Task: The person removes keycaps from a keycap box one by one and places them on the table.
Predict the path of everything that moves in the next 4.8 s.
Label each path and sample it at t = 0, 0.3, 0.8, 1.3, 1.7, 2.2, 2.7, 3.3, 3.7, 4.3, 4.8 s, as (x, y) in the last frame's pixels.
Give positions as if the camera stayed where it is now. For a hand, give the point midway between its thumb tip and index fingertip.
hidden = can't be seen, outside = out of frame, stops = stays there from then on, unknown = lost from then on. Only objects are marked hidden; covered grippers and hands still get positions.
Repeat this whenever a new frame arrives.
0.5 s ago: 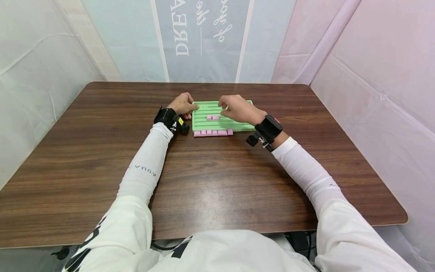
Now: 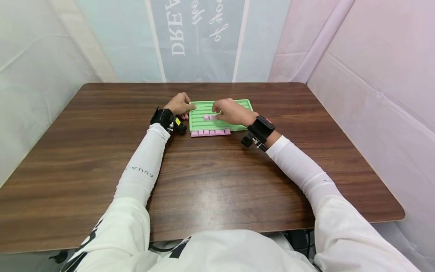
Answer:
wide pink keycap: (212, 117) (212, 117) (212, 117) (212, 118) (212, 118) (212, 118) (212, 117) (219, 114) (222, 114) (227, 117) (232, 121)
right hand: (215, 115) (214, 116) (212, 117) (212, 117) (213, 119) (213, 118) (214, 117) (219, 115) (222, 115) (227, 118) (234, 122)

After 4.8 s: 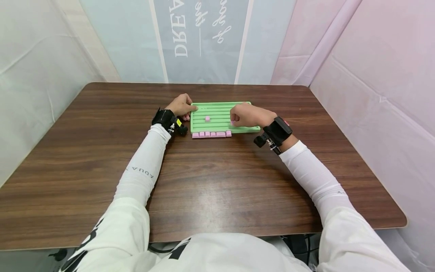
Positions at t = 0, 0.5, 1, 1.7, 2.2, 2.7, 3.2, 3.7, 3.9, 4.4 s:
wide pink keycap: (234, 123) (236, 127) (237, 131) stops
right hand: (235, 124) (242, 126) (243, 129) (242, 130) (242, 131) (242, 133) (242, 131) (242, 127) (242, 124) (234, 121)

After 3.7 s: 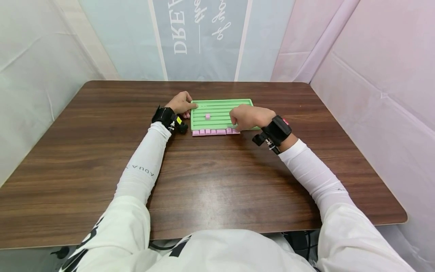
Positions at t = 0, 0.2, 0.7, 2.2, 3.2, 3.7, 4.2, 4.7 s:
small pink keycap: (208, 116) (208, 116) (208, 116) (208, 116) (207, 117) (209, 115) (214, 114) (225, 117)
right hand: (242, 125) (242, 121) (234, 119) (209, 114) (209, 116) (211, 116) (215, 116) (225, 115)

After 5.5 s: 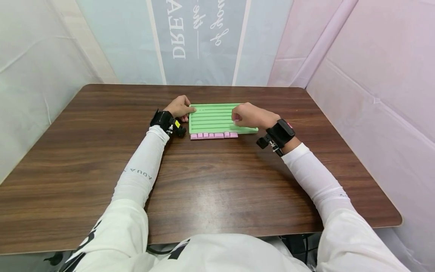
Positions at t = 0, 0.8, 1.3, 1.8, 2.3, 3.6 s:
small pink keycap: (237, 122) (241, 131) stops
right hand: (237, 122) (243, 132) (243, 135) (244, 135) (245, 134) (245, 128)

